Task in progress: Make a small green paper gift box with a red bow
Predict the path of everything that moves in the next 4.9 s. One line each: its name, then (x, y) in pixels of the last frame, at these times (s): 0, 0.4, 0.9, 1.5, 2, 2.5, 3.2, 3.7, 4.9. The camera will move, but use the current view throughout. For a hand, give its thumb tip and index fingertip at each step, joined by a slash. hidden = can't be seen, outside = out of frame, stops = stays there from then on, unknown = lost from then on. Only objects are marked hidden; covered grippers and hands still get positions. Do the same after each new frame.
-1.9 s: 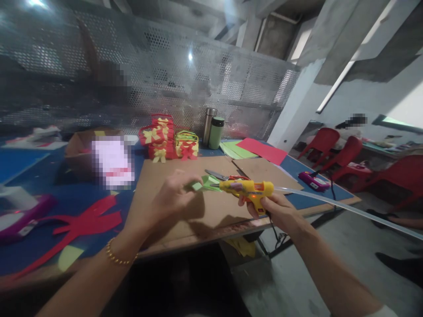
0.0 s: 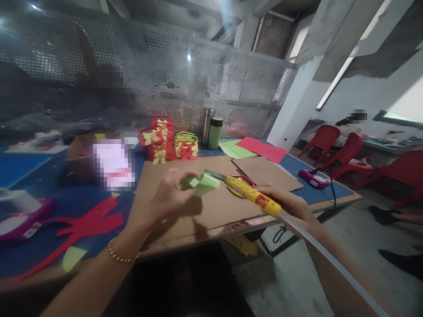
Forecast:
yellow hot glue gun: (252, 195) (271, 173) (272, 177) (277, 181) stops
light green paper box: (206, 183) (203, 176) (202, 172) (187, 163) (175, 167) (175, 176) (177, 177) (176, 176) (182, 171)
left hand: (195, 187)/(199, 181) (192, 180)/(196, 171) (191, 178)/(192, 168) (178, 169)/(178, 157) (169, 165)/(169, 158) (177, 169)/(173, 167) (179, 169)/(172, 163) (178, 169)/(172, 146) (178, 168)/(172, 157)
right hand: (271, 211)/(251, 194) (276, 180)/(271, 173) (276, 181)/(273, 174) (197, 167)/(192, 151) (181, 161)/(178, 159) (183, 165)/(177, 159) (188, 168)/(179, 161) (185, 170)/(174, 163) (184, 173)/(179, 162)

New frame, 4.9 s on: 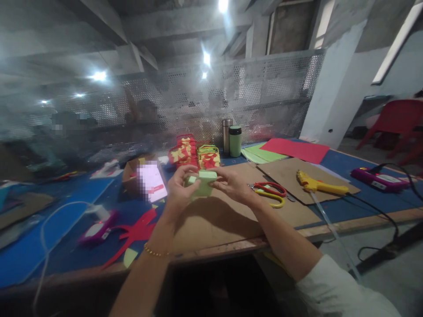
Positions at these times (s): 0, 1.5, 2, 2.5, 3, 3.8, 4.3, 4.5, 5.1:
light green paper box: (205, 182) (208, 186) (208, 185) (207, 184) (213, 175) (204, 169) (207, 182) (206, 181) (209, 187)
right hand: (207, 185)/(202, 175) (207, 184)/(206, 188) (209, 185)/(204, 185) (209, 180)/(205, 180) (219, 162)/(214, 167) (215, 167)/(212, 162) (218, 171)/(215, 170) (217, 171)/(215, 174) (211, 178)/(209, 178)

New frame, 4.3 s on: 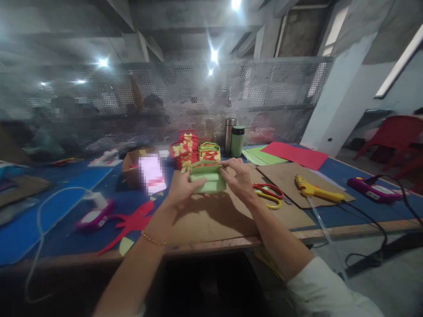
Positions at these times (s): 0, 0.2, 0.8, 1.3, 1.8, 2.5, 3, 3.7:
light green paper box: (208, 178) (207, 177) (209, 183) (211, 185) stops
right hand: (220, 169)/(216, 167) (219, 168)/(216, 170) (212, 175)/(210, 174) (211, 177)/(208, 177) (211, 174)/(208, 179) (211, 176)/(208, 177) (211, 177)/(214, 180) (208, 178)/(215, 181)

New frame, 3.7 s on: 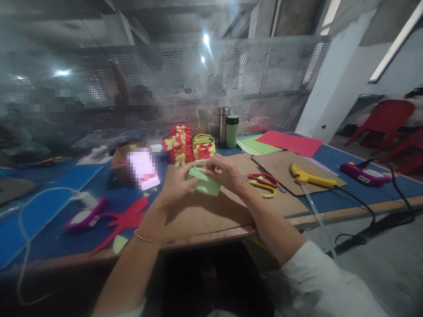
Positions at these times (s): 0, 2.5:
right hand: (201, 172)/(208, 174) (198, 179)/(191, 166)

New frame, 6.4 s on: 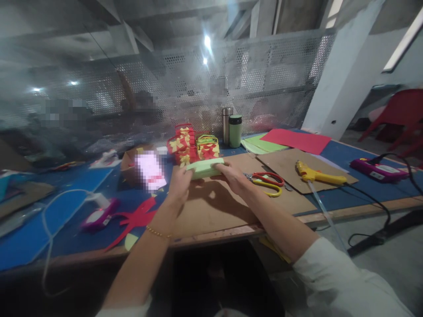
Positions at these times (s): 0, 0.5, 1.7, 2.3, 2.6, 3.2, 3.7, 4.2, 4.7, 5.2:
light green paper box: (206, 168) (204, 171) (206, 171) (197, 162) (194, 159) (202, 164) (213, 157) (211, 165) (217, 165) (212, 172)
right hand: (210, 166)/(210, 164) (209, 166)/(210, 167) (212, 158)/(213, 164) (210, 159)/(207, 155) (204, 170)/(203, 156) (213, 160)/(212, 157) (220, 155)/(220, 155) (215, 161)/(215, 161) (221, 162)/(221, 161) (220, 166)/(220, 168)

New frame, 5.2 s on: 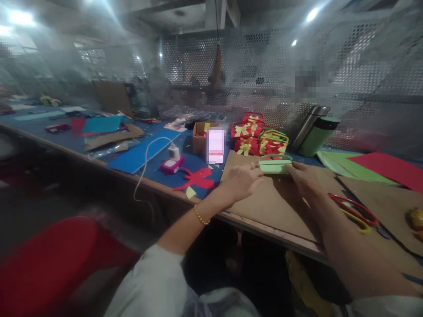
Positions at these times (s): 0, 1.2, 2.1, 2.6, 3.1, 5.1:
yellow hot glue gun: (416, 222) (416, 222) (416, 222) (416, 222) (416, 222) (389, 186)
red paper bow cutout: (198, 180) (242, 178) (264, 190) (274, 195) (274, 199) (270, 194)
left hand: (261, 178)/(261, 180) (243, 162)/(235, 163) unknown
right hand: (284, 164)/(282, 166) (279, 190)/(275, 195) outside outside (332, 202)/(325, 195) (391, 192)/(363, 200)

